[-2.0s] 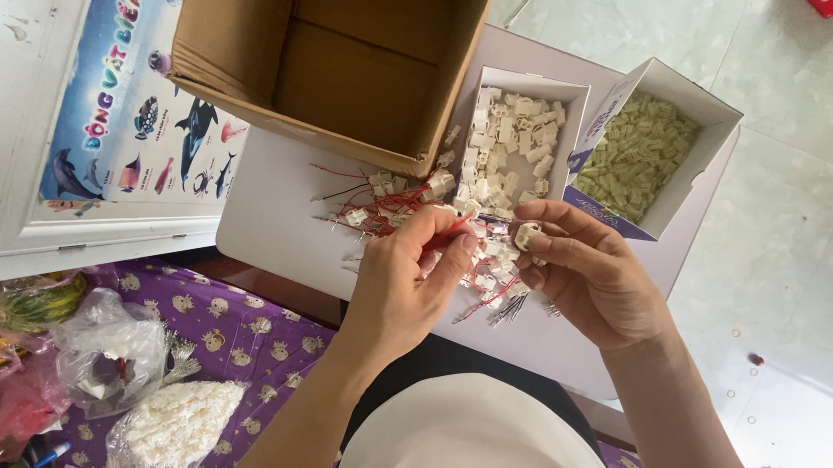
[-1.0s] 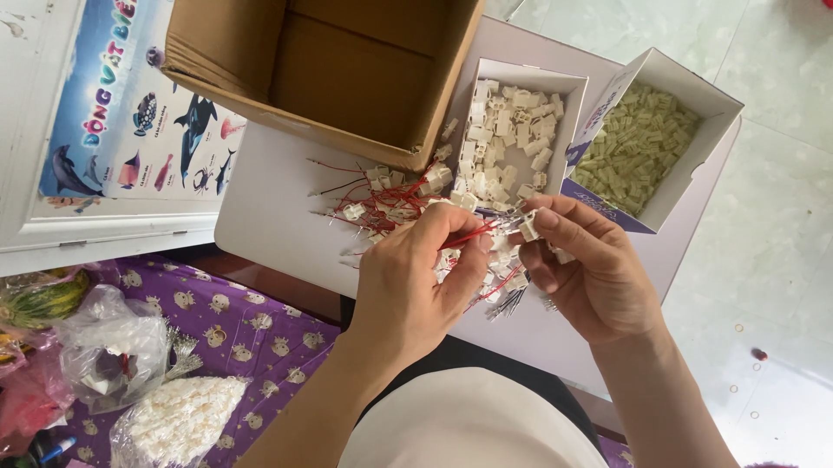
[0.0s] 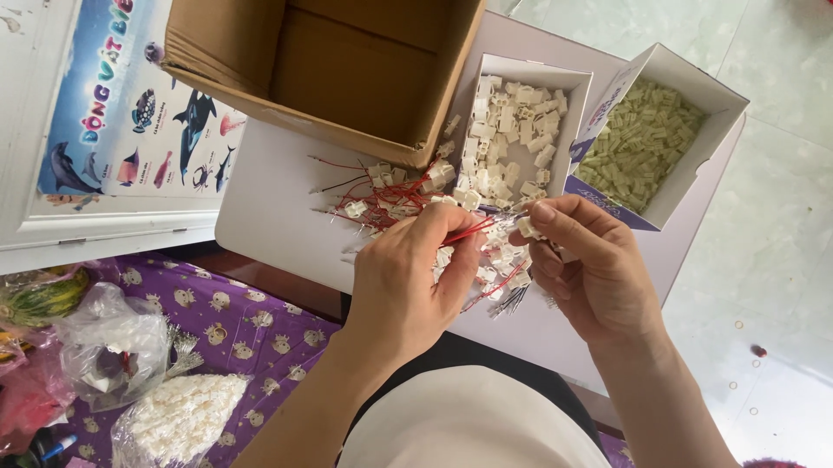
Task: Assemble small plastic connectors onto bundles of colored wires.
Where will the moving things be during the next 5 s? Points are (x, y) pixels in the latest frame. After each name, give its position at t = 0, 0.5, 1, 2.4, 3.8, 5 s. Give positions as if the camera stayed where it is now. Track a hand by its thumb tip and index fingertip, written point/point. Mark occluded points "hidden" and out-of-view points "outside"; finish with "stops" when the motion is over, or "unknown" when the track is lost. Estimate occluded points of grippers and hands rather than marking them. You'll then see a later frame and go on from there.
bundle of red wires: (466, 231) (471, 235) (459, 224) (457, 234) (478, 233) (479, 244)
small bunch of white plastic connectors: (528, 229) (518, 230) (520, 228) (502, 233) (543, 239) (505, 238)
left hand: (480, 240)/(465, 226) (484, 243)/(474, 228) (474, 229)/(461, 220) (470, 241)/(457, 228) (484, 239)/(472, 238) (491, 246)/(477, 244)
right hand: (548, 211)/(541, 213) (531, 219)/(528, 218) (536, 210)/(531, 218) (523, 221)/(516, 220) (563, 242)/(554, 218) (530, 243)/(520, 233)

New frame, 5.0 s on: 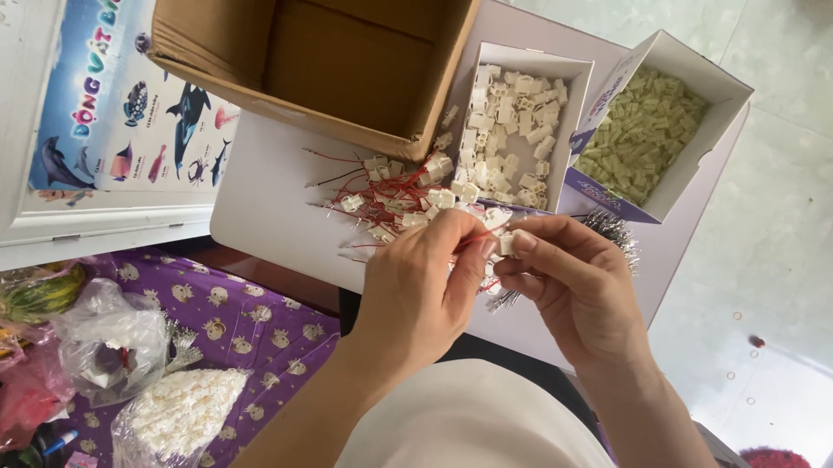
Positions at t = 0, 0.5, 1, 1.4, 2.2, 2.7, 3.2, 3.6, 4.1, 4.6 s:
bundle of red wires: (476, 241) (431, 231) (438, 233) (447, 215) (467, 227) (483, 269) (524, 316) (588, 318) (583, 318) (578, 311)
small bunch of white plastic connectors: (504, 234) (456, 200) (454, 187) (467, 179) (445, 198) (512, 259) (566, 317) (627, 326) (625, 317) hidden
single white plastic connector: hidden hidden hidden (525, 213) (489, 235) (510, 244) hidden hidden hidden hidden
bundle of black wires with metal tips: (607, 234) (607, 234) (607, 234) (607, 234) (607, 234) (607, 234) (607, 234) (686, 216) (729, 237) (731, 246)
left hand: (489, 243)/(475, 241) (458, 228)/(448, 233) (461, 230)/(464, 225) (468, 238)/(467, 236) (475, 247)/(468, 239) (488, 281)/(488, 268) (562, 239)/(555, 239) (591, 252)/(606, 221) (621, 235)/(597, 228) (631, 247)/(617, 240)
right hand: (529, 239)/(519, 228) (541, 194)/(535, 179) (504, 183)/(516, 162) (548, 199)/(518, 191) (507, 223)/(484, 215) (533, 236)/(478, 229) (568, 281)/(551, 290) (633, 288)/(612, 287) (628, 278)/(617, 263) (613, 270)/(616, 243)

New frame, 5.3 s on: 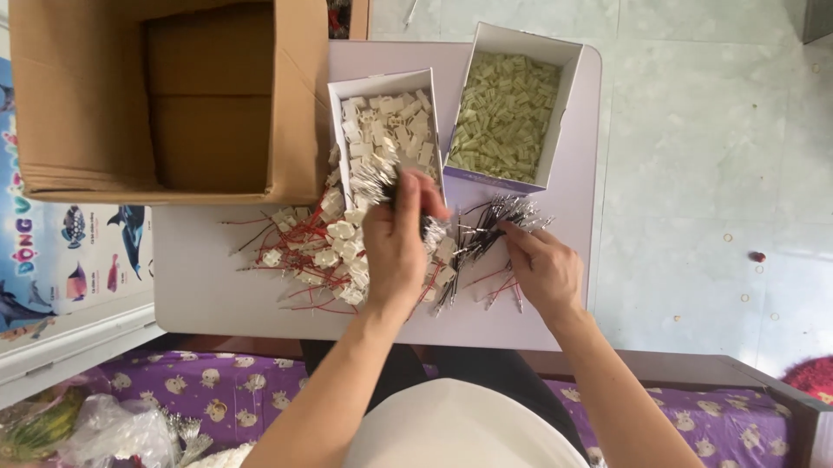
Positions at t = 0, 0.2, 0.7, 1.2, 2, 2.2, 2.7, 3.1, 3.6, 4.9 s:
bundle of red wires: (502, 285) (511, 289) (443, 260) (403, 267) (328, 260) (322, 258) (326, 264) (310, 243) (291, 219) (299, 203)
small bunch of white plastic connectors: hidden hidden (482, 265) (443, 271) (344, 246) (338, 240) (348, 252) (339, 246) (331, 213) (344, 184)
bundle of black wires with metal tips: (388, 190) (394, 209) (327, 254) (246, 267) (51, 171) (44, 157) (41, 146) (48, 144) (41, 124) outside
left hand: (413, 190)/(445, 202) (415, 208)/(431, 216) (414, 261)/(423, 259) (365, 269)/(365, 275) (285, 216)/(283, 206) (267, 205)/(268, 205) (270, 197)/(277, 199) (271, 196)/(272, 203) (229, 166)/(238, 174) (212, 193)/(206, 191)
right hand: (510, 242)/(502, 223) (515, 250)/(532, 206) (480, 246)/(465, 231) (447, 225)/(420, 218) (355, 196)/(339, 196) (352, 191)/(335, 196) (349, 192)/(335, 205) (335, 180)/(324, 201) (347, 184)/(325, 181) (355, 158)/(330, 155)

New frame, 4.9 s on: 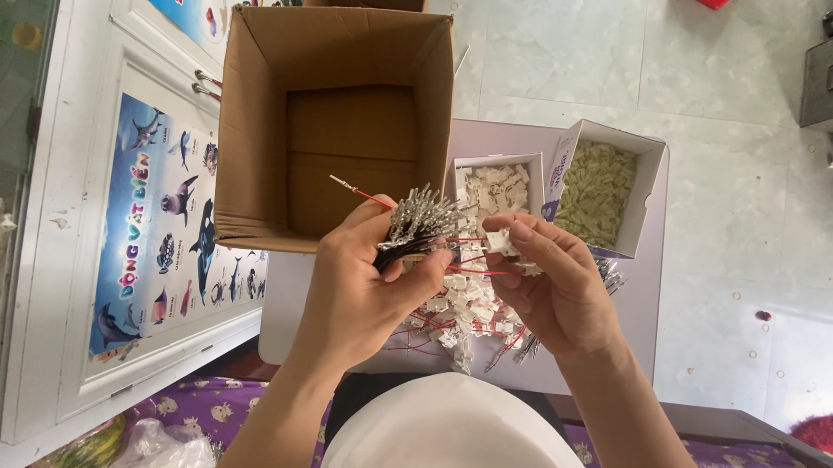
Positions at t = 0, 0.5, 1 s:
bundle of red wires: (466, 261) (480, 296) (452, 258)
small bunch of white plastic connectors: (510, 250) (488, 256) (509, 259)
bundle of black wires with metal tips: (414, 230) (428, 236) (380, 190)
left hand: (444, 259)/(433, 255) (446, 263)/(445, 243) (410, 210)/(412, 210)
right hand: (526, 231)/(498, 224) (504, 234)/(474, 232) (508, 244)/(498, 232)

